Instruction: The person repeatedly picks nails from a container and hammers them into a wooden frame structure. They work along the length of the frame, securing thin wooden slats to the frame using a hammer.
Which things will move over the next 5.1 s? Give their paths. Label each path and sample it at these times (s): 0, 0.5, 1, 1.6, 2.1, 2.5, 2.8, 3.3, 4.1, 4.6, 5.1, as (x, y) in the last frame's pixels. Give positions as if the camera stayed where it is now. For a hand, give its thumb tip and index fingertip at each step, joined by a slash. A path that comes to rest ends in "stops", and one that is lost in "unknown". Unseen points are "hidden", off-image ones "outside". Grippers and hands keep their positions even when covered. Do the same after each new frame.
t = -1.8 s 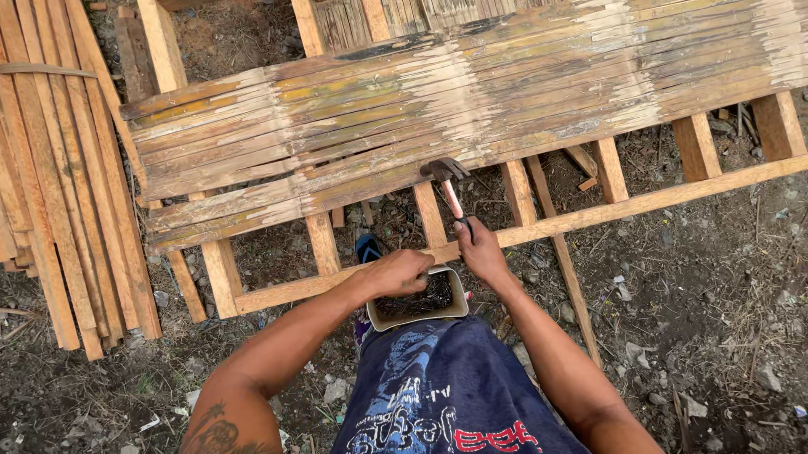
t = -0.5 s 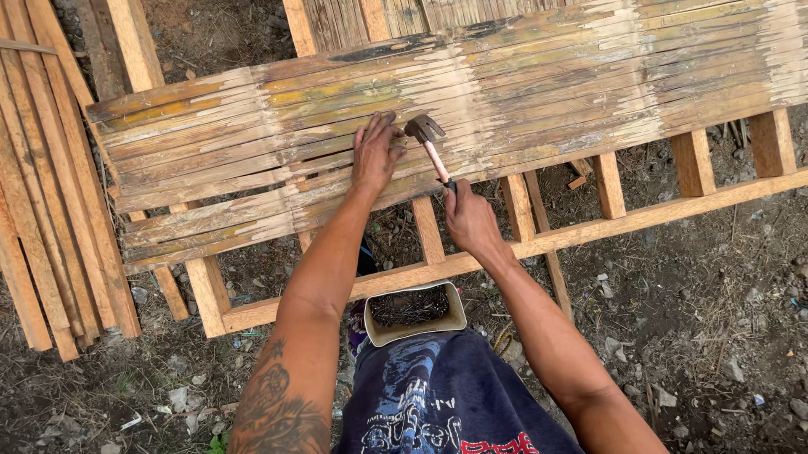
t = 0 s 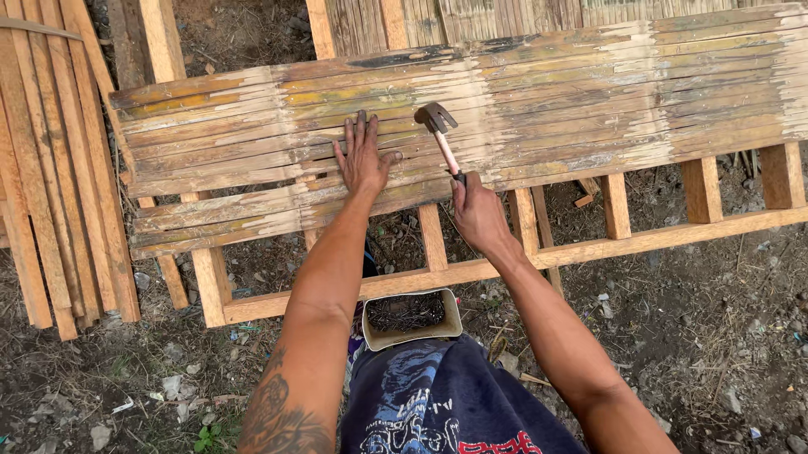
claw hammer with pink and black handle: (444, 148) (478, 133) (501, 206) (433, 198) (398, 224) (377, 217) (364, 208) (343, 184) (351, 170) (333, 152) (358, 166)
small dark nail: hidden hidden hidden hidden hidden hidden (316, 206) (321, 152) hidden hidden hidden
left hand: (395, 153)/(369, 110) (395, 154)/(368, 114) (397, 155)/(368, 114) (414, 234)/(411, 232) (399, 301)/(399, 297) (386, 305)/(387, 295) (316, 212)/(319, 204) (322, 161)/(322, 156) (303, 175)/(289, 139) stops
right hand: (457, 183)/(464, 186) (468, 183)/(471, 183) (462, 192)/(466, 189) (441, 225)/(448, 227) (417, 250)/(427, 249) (392, 243)/(404, 245) (376, 237)/(387, 242) (353, 222)/(361, 218) (363, 203)/(375, 208) (352, 194)/(363, 193) (351, 203)/(356, 193)

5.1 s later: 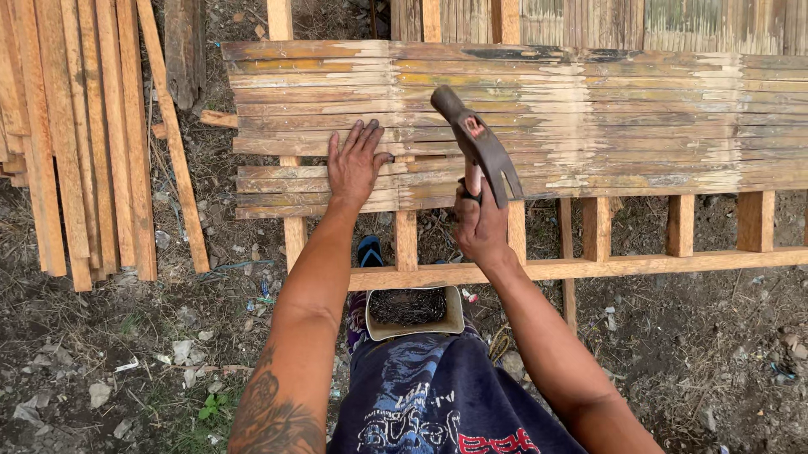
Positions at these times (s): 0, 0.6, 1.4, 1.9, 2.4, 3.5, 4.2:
claw hammer with pink and black handle: (473, 160) (453, 170) (442, 180) (424, 177) (389, 162) (367, 147) (352, 144)
small dark nail: hidden hidden hidden hidden (318, 141) (322, 121) hidden
left hand: (391, 156)/(381, 129) (411, 212)/(410, 204) (404, 306)/(402, 304) (387, 306)/(392, 306) (318, 144)/(320, 138) (314, 125)/(321, 119) (300, 119)/(289, 94)
right hand: (464, 194)/(461, 186) (456, 197)/(461, 204) (448, 206)/(454, 208) (430, 202)/(436, 208) (395, 192)/(404, 203) (376, 171)/(380, 176) (363, 165)/(377, 176)

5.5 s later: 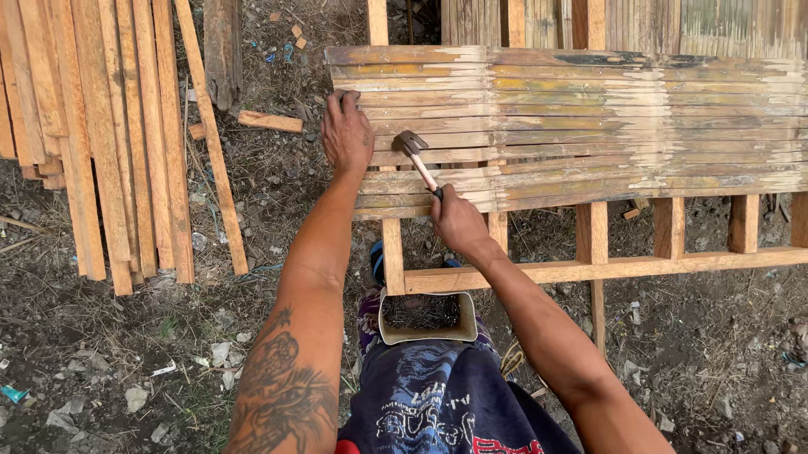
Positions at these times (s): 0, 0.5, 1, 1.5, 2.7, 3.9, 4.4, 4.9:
claw hammer with pink and black handle: (422, 169) (471, 190) (534, 236) (590, 262) (557, 226) (532, 192) (499, 151) (530, 177)
left hand: (359, 118)/(355, 98) (427, 212)/(430, 208) (462, 320)/(467, 319) (491, 316)/(483, 316) (490, 177)/(488, 170) (459, 177)/(443, 167) (468, 179)/(447, 166) (459, 185)/(449, 163)
right hand: (439, 196)/(446, 196) (476, 218)/(479, 223) (538, 266)/(538, 269) (594, 292)/(589, 289) (563, 253)/(562, 258) (530, 227)/(533, 231) (507, 177)/(513, 175) (524, 209)/(525, 209)

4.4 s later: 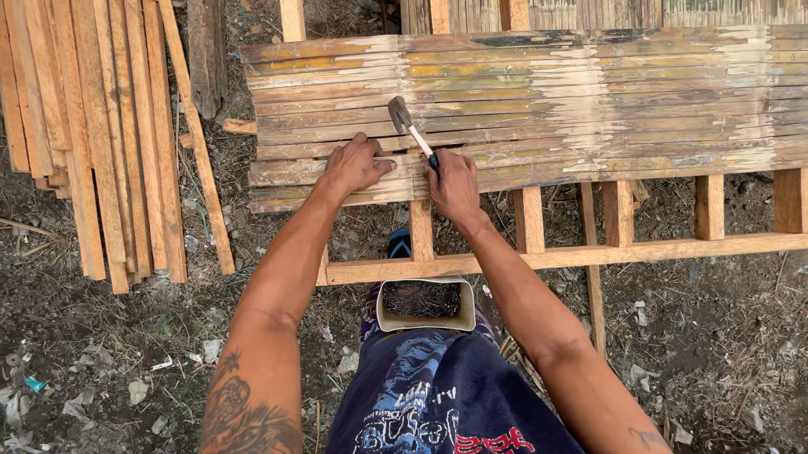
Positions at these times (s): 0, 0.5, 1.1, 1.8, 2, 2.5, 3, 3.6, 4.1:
claw hammer with pink and black handle: (418, 137) (453, 163) (476, 163) (461, 148) (446, 172) (489, 190) (519, 212) (560, 212) (579, 176)
small dark nail: hidden hidden hidden hidden hidden hidden hidden (506, 181) (510, 145)
left hand: (393, 168)/(376, 156) (389, 175)/(380, 153) (392, 167)/(378, 149) (392, 167)/(377, 148) (392, 164)/(377, 143) (448, 290)/(452, 288) (464, 297)/(463, 298) (502, 182)/(510, 172) (510, 152)/(509, 146)
right hand: (428, 163)/(435, 162) (447, 195)/(453, 196) (466, 201)/(463, 203) (460, 188)/(460, 190) (459, 191)/(465, 192) (492, 215)/(494, 226) (525, 234)/(525, 241) (565, 235)/(560, 242) (581, 215)/(577, 215)

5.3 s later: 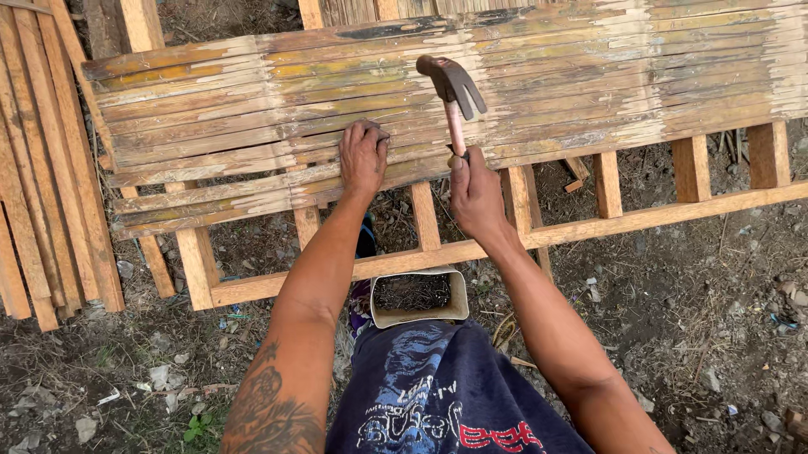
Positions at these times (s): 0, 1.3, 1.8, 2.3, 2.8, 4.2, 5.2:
claw hammer with pink and black handle: (454, 121) (352, 214) (257, 186) (189, 145) (195, 139) (223, 157) (264, 174)
small dark nail: hidden hidden (241, 224) (180, 136) (185, 146) hidden hidden
left hand: (385, 137)/(384, 133) (373, 298)/(376, 291) (237, 233)/(243, 221) (182, 142)/(174, 134) (190, 152)/(184, 146) (183, 164)/(176, 127) (239, 195)/(251, 188)
right hand: (460, 165)/(461, 169) (370, 235)/(382, 240) (274, 210)/(286, 218) (205, 159)/(223, 169) (210, 164)/(227, 174) (198, 194)/(211, 187) (269, 203)/(285, 208)

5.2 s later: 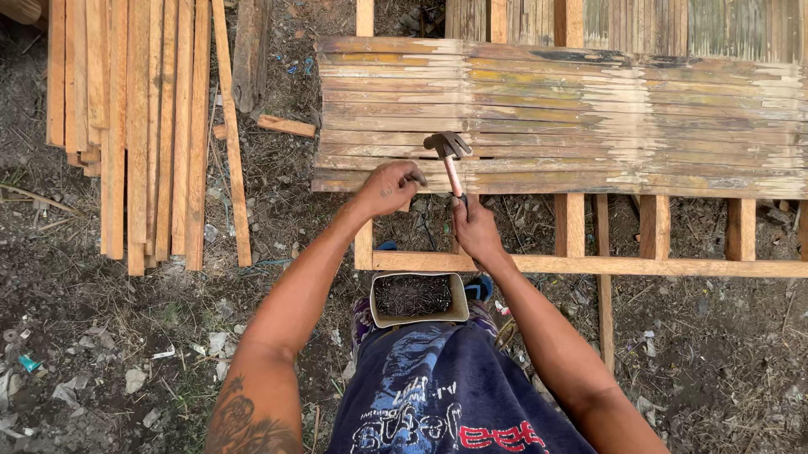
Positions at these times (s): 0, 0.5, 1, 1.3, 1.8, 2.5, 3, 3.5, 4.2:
claw hammer with pink and black handle: (452, 174) (530, 208) (576, 232) (582, 230) (577, 226) (587, 225) (596, 194) (579, 182) (584, 160)
left hand: (413, 188)/(420, 184) (457, 300)/(452, 299) (471, 304)/(462, 304) (487, 298)/(487, 295) (473, 296)/(466, 294) (538, 172)/(540, 166) (538, 165)/(538, 160) (535, 165)/(540, 160) (515, 157)/(534, 133)
right hand: (453, 200)/(458, 208) (533, 236)/(535, 243) (581, 254)/(576, 261) (583, 254)/(575, 261) (580, 251)/(574, 261) (591, 248)/(587, 254) (595, 215)/(595, 214) (580, 218)/(576, 223) (585, 200)/(581, 203)

